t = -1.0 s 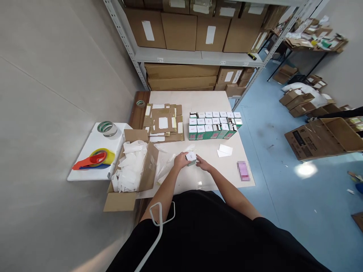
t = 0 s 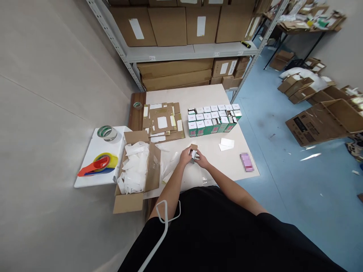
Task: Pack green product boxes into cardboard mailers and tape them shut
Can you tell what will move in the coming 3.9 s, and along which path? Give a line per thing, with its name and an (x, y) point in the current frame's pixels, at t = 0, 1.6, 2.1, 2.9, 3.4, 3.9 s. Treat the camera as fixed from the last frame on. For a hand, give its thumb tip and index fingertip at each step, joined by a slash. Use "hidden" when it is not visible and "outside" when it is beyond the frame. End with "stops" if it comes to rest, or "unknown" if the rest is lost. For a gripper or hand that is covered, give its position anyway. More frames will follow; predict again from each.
pink tumbler: hidden (192, 156) (192, 155) (190, 138) (180, 146) (184, 145)
left hand: (192, 152)/(194, 148) (192, 162)/(191, 151) (193, 160)/(190, 150) (167, 141)/(163, 134) (187, 139)/(141, 113) (187, 139)/(152, 110)
right hand: (193, 161)/(195, 148) (193, 160)/(194, 155) (191, 159)/(194, 154) (188, 122)/(189, 105) (187, 142)/(183, 112) (185, 165)/(189, 127)

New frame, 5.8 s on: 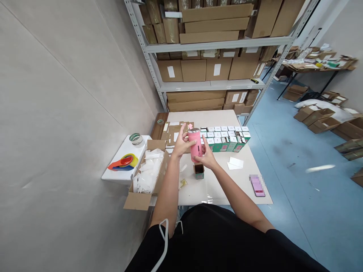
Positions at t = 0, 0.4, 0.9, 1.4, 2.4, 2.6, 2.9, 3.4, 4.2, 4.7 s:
small green product box with white lid: (199, 171) (199, 171) (199, 171) (199, 169) (199, 170) (199, 170) (199, 172) (201, 171) (199, 170) (191, 160)
pink tumbler: (196, 144) (196, 152) (195, 160) (198, 166) hidden hidden hidden hidden hidden hidden
left hand: (197, 140)/(185, 123) (197, 150)/(193, 139) (195, 159)/(194, 149) (200, 170)/(201, 161) (199, 169)/(197, 165) (198, 169)/(196, 163) (197, 173)/(198, 166) (199, 173)/(199, 167) (196, 175)/(198, 166) (191, 170)/(192, 162)
right hand: (192, 157)/(203, 136) (194, 163)/(202, 143) (205, 173)/(202, 165) (206, 175)/(202, 167) (204, 176)/(203, 164) (204, 179)/(201, 167) (205, 180)/(200, 170) (205, 178)/(205, 167) (204, 180)/(202, 169) (195, 171)/(193, 160)

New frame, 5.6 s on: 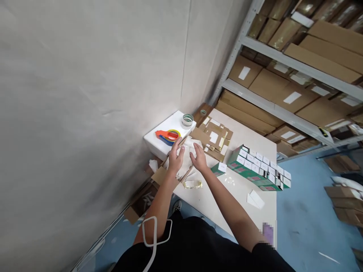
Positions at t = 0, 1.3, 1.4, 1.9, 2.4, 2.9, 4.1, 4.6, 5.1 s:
orange and blue tape dispenser with yellow tape: (168, 137) (233, 175) (240, 184) (249, 216) (257, 228) stops
left hand: (183, 147)/(182, 138) (222, 156)/(220, 146) (236, 162)/(234, 152) (269, 187)/(264, 176) (288, 195)/(281, 184) (263, 180)/(258, 171) (208, 134)/(210, 134) (207, 136)/(209, 134) (206, 136)/(204, 132)
right hand: (190, 152)/(192, 143) (230, 181)/(230, 178) (237, 191)/(237, 188) (248, 222)/(247, 219) (257, 219)/(258, 215) (253, 190)/(256, 182) (216, 147)/(219, 145) (215, 146)/(219, 147) unknown

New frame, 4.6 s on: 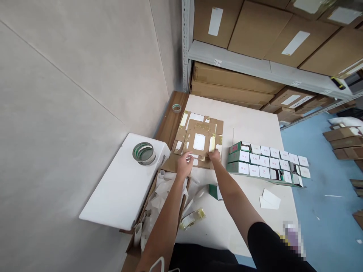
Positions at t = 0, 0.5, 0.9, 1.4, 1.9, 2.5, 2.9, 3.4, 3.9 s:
brown cardboard mailer with white label: (199, 141) (201, 137) (207, 137) (229, 145) (257, 187) (244, 209) (255, 219) (244, 223) (231, 219)
left hand: (191, 158)/(193, 153) (190, 155)/(187, 149) (194, 153)/(191, 148) (207, 171)/(204, 161) (257, 225)/(247, 211) (259, 242)/(257, 239) (258, 228)/(244, 214) (241, 230)/(232, 220) (225, 244)/(217, 237)

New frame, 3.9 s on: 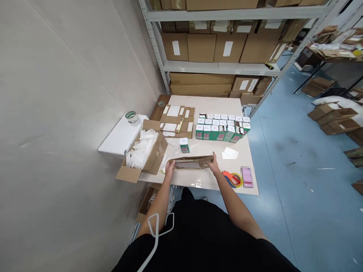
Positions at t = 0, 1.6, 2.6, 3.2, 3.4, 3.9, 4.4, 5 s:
orange and blue tape dispenser with yellow tape: (232, 179) (232, 179) (232, 179) (232, 179) (232, 179) (232, 177) (236, 174) (236, 165)
left hand: (175, 160)/(174, 161) (186, 167)/(185, 165) (191, 167)/(188, 157) (188, 160)/(182, 155) (190, 161)/(183, 157) (190, 160)/(184, 158) (189, 160)/(184, 157) (194, 159)/(188, 156)
right hand: (206, 162)/(212, 152) (211, 163)/(209, 167) (205, 170)/(211, 164) (204, 170)/(209, 163) (215, 166)/(219, 159) (227, 180)/(229, 179) (234, 178)/(235, 174) (232, 170)/(236, 169)

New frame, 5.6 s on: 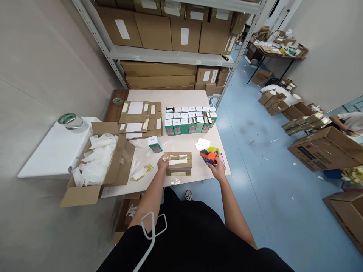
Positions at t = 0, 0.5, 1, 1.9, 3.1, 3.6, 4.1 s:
orange and blue tape dispenser with yellow tape: (210, 156) (200, 159) (194, 161) (192, 161) (185, 160) stops
brown cardboard mailer with white label: (178, 162) (185, 164) stops
left hand: (171, 158)/(165, 156) (178, 158)/(172, 155) (178, 161)/(174, 153) (180, 160)/(182, 157) (171, 159)/(172, 160) (172, 161)/(170, 161) (177, 168)/(177, 155)
right hand: (207, 163)/(210, 160) (199, 166)/(202, 163) (193, 167)/(196, 166) (191, 168)/(196, 167) (186, 163)/(188, 163) stops

